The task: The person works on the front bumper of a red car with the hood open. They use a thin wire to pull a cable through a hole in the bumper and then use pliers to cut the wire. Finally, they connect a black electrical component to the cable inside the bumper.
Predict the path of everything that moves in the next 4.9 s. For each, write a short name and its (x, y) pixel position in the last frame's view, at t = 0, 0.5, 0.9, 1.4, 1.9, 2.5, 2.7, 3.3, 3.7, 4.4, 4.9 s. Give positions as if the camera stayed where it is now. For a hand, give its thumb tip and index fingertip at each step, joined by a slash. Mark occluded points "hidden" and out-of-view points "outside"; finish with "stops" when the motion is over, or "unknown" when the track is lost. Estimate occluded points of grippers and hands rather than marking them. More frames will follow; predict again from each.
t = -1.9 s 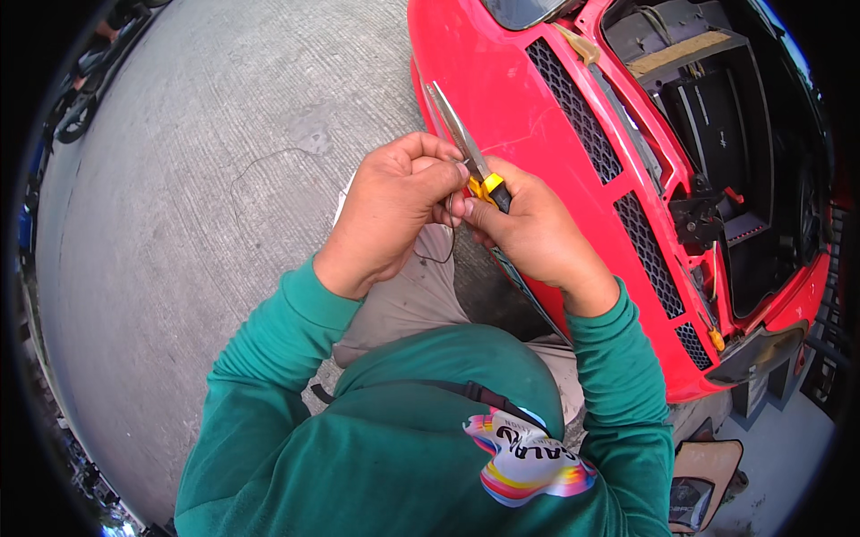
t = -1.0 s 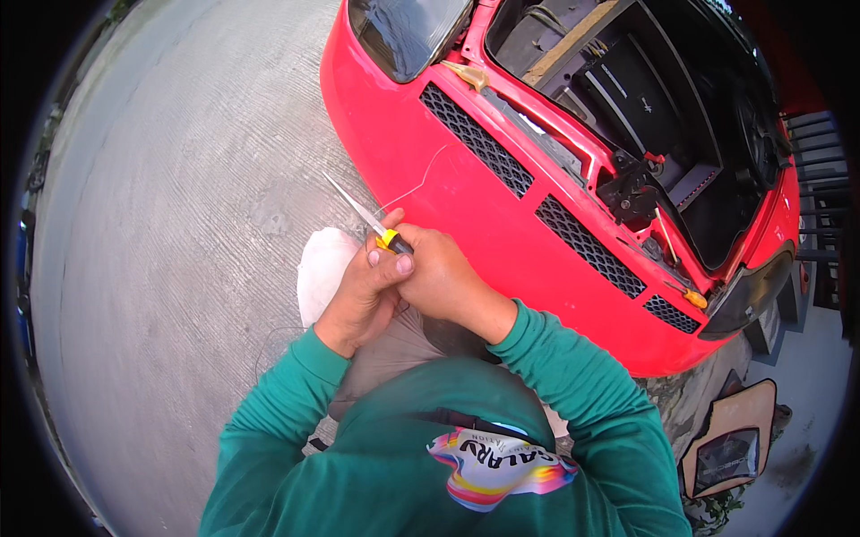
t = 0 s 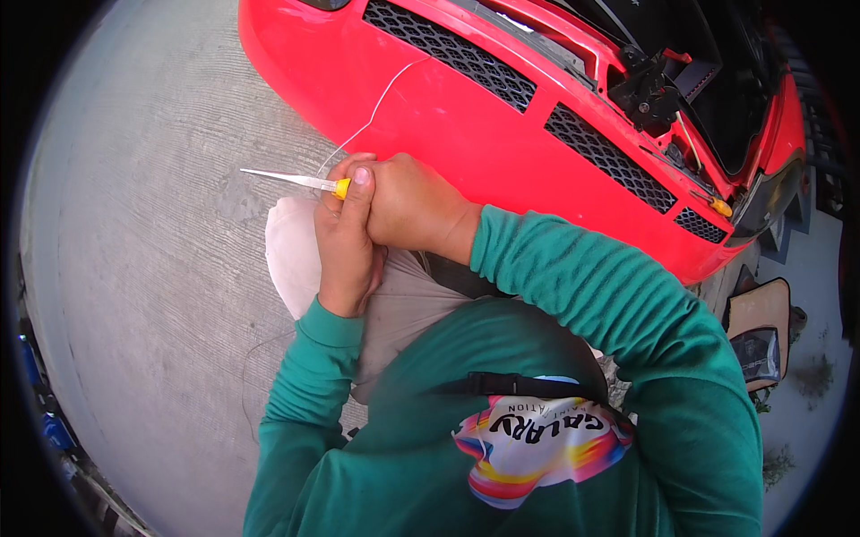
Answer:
yellow and black needle-nose pliers: (336, 187) (335, 186) (346, 174) (365, 176) (373, 178) (349, 171) (344, 169) (382, 138) (386, 147) (426, 199) (418, 213)
short thin silver wire: (371, 121) (374, 121) (390, 109) (402, 114) (406, 116) (386, 111) (384, 110) (400, 104) (409, 101) (410, 124) (420, 119)
long thin dark wire: (262, 344) (266, 347) (243, 277) (227, 287) (232, 292) (258, 358) (268, 339) (227, 311) (203, 307) (215, 292) (206, 287)
left hand: (353, 169)/(373, 155) (343, 185)/(333, 164) (325, 186)/(312, 165) (322, 184)/(330, 188) (331, 188)/(343, 177) (377, 160)/(400, 154) (371, 156)/(391, 150) (369, 139)/(359, 137) (357, 142)/(356, 149) (327, 181)/(342, 177) (335, 178)/(351, 180)
right hand: (352, 205)/(345, 200) (342, 206)/(347, 196) (358, 204)/(370, 192) (370, 213)/(374, 195) (369, 212)/(377, 196) (355, 195)/(367, 186) (351, 192)/(359, 187) (374, 160)/(384, 162) (393, 176)/(393, 162) (434, 234)/(428, 203) (420, 246)/(418, 216)

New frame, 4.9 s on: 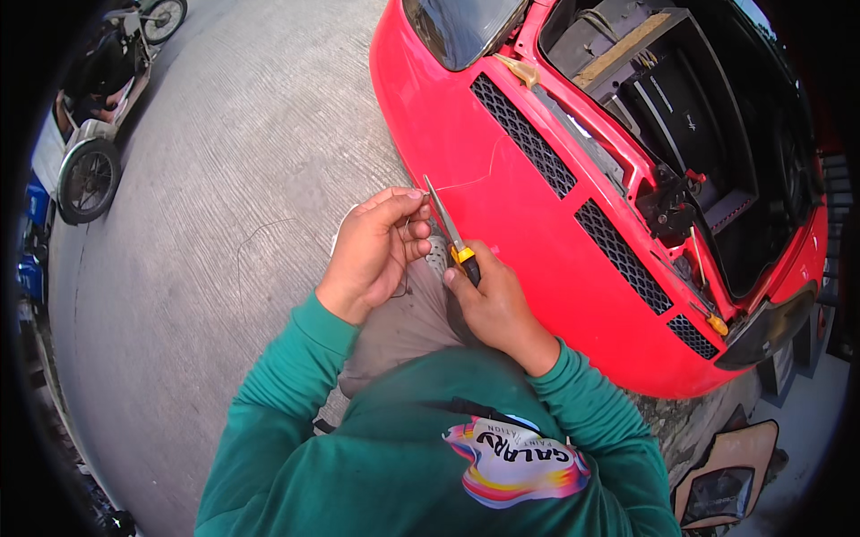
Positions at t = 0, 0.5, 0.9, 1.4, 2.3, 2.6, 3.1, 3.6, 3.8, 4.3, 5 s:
yellow and black needle-nose pliers: (458, 248) (464, 246) (464, 248) (463, 262) (453, 249) (463, 228) (460, 245) stops
short thin silver wire: (485, 177) (486, 177) (486, 175) (478, 176) (470, 174) (466, 164) (473, 168) (477, 171) (477, 170) (462, 171) (469, 172)
long thin dark wire: (279, 222) (283, 221) (286, 219) (293, 166) (284, 225) (279, 223) hidden hidden hidden hidden hidden
left hand: (411, 194)/(421, 200) (416, 192)/(424, 199) (417, 192)/(426, 200) (417, 191)/(424, 199) (405, 193)/(408, 180) (405, 201)/(399, 183) (319, 190)/(321, 181) (326, 218)/(319, 200) (399, 205)/(401, 174) (402, 202)/(397, 204) (408, 197)/(404, 196)
right hand: (450, 273)/(457, 251) (456, 273)/(464, 252) (455, 274)/(463, 250) (451, 289)/(444, 289) (442, 282)/(443, 276) (457, 244)/(467, 232) (449, 277)/(448, 274) (452, 281)/(449, 277) (451, 280)/(448, 276) (456, 268)/(457, 258) (455, 269)/(458, 259)

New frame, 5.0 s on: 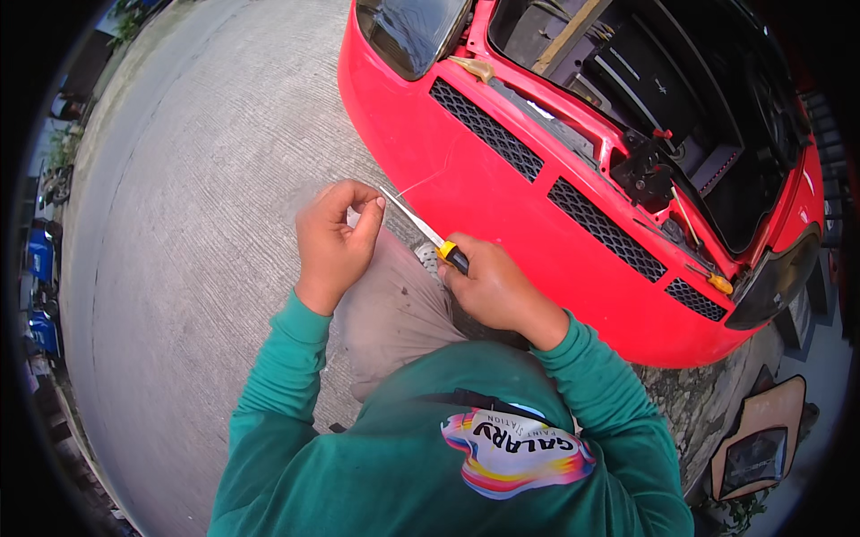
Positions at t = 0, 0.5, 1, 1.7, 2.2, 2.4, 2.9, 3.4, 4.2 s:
yellow and black needle-nose pliers: (441, 246) (444, 240) (444, 240) (446, 243) (444, 242) (449, 244) (467, 259) (484, 317) (491, 248)
short thin silver wire: (438, 173) (442, 169) (443, 167) (439, 171) (442, 166) (443, 169) (447, 171) (451, 180) (480, 188)
left hand: (383, 206)/(379, 206) (378, 211)/(373, 212) (367, 211)/(364, 189) (383, 206)/(380, 202) (378, 215)/(378, 202) (360, 177)/(376, 162) (444, 169)/(445, 179) (452, 173)/(449, 184) (479, 183)/(473, 194)
right hand: (441, 267)/(444, 258) (445, 260)/(446, 245) (443, 265)/(445, 253) (443, 264)/(447, 254) (438, 266)/(443, 258) (442, 273)/(443, 268) (460, 291)/(451, 275) (489, 358)/(459, 321) (514, 286)/(462, 247)

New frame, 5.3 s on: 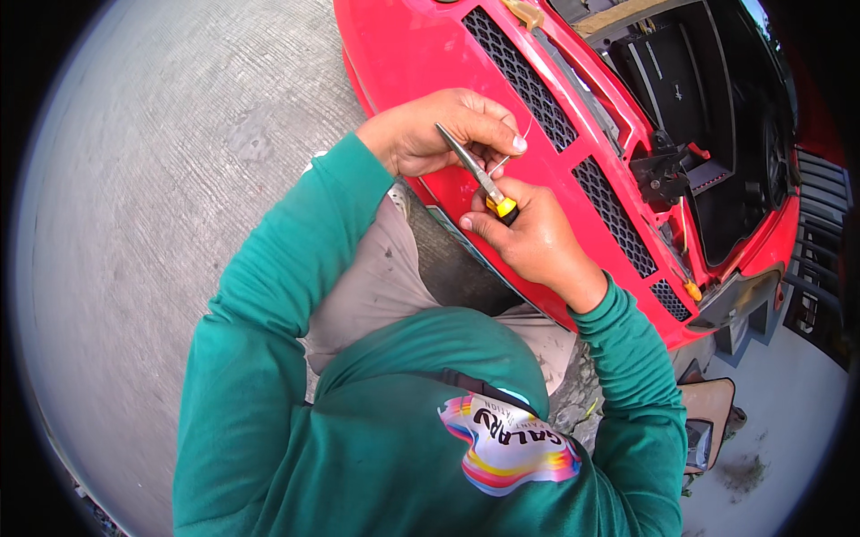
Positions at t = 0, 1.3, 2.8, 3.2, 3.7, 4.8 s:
yellow and black needle-nose pliers: (499, 200) (475, 199) (484, 202) (481, 197) (477, 194) (443, 219)
short thin silver wire: (519, 145) (538, 149) (530, 145) (534, 141) (542, 140) (559, 147)
left hand: (521, 145)/(508, 152) (488, 145)/(473, 140) (494, 146)/(476, 144) (496, 141)/(478, 138) (499, 137)/(485, 142) (502, 136)/(484, 135)
right hand: (461, 220)/(474, 214) (487, 227)/(491, 204) (507, 228)/(499, 194) (504, 223)/(500, 191) (495, 222)/(497, 192) (436, 241)/(443, 228)

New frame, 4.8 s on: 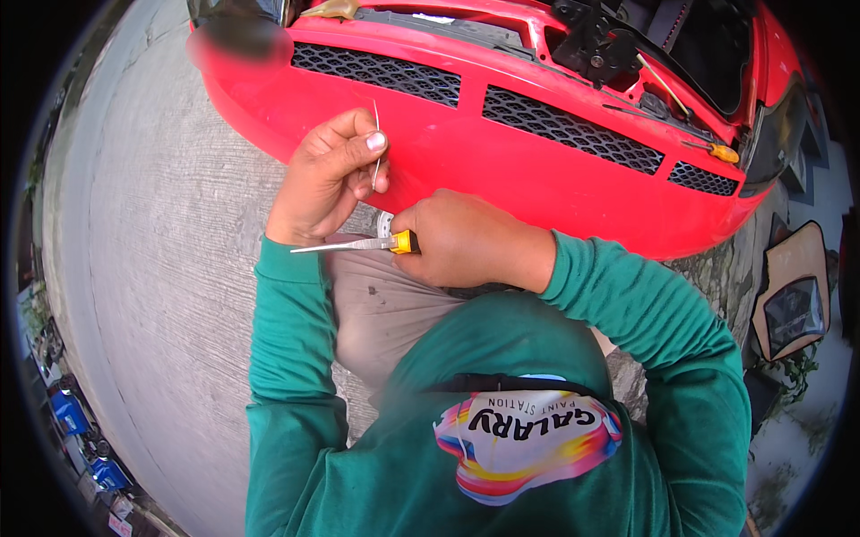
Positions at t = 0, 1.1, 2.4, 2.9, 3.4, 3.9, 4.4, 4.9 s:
yellow and black needle-nose pliers: (391, 243) (485, 273) hidden (484, 246) stops
short thin silver wire: (378, 140) (418, 110) (418, 110) (366, 114) (319, 156) (313, 135) (315, 131) (343, 135)
left hand: (381, 140)/(367, 151) (318, 210)/(310, 178) (301, 315)/(277, 305) (338, 134)/(336, 131) (289, 172)/(296, 167) (315, 131)/(325, 138) (332, 130)/(342, 149) (353, 131)/(361, 138)
right hand: (403, 261)/(407, 244) (493, 293)/(489, 269) (639, 396)/(630, 422) (584, 198)/(576, 178) (372, 145)/(353, 141) (349, 126)/(346, 115) (354, 120)/(340, 104) (363, 131)/(343, 120)

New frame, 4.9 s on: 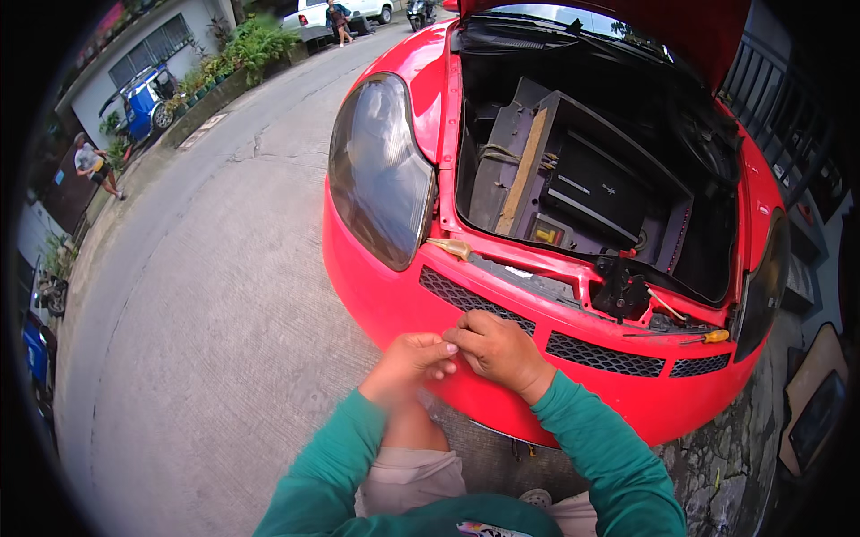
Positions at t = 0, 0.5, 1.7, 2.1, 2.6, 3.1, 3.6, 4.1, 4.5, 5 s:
short thin silver wire: (453, 349) (448, 347) hidden hidden (469, 321) (464, 321) (470, 306) (469, 309) (468, 306) hidden
left hand: (449, 344)/(453, 351) (448, 344)/(446, 350) (423, 322)/(425, 300) (441, 324)/(435, 295) (472, 333)/(474, 326) (458, 321)/(456, 318) (456, 306)/(455, 308) (467, 312)/(464, 307) (460, 306)/(460, 306) (449, 299)/(448, 301)
right hand: (460, 347)/(449, 336) (463, 350)/(449, 336) (449, 330)/(450, 317) (451, 324)/(447, 312) (476, 313)/(468, 307) (477, 317)/(468, 308) (482, 301)/(484, 286) (476, 310)/(473, 300) stops

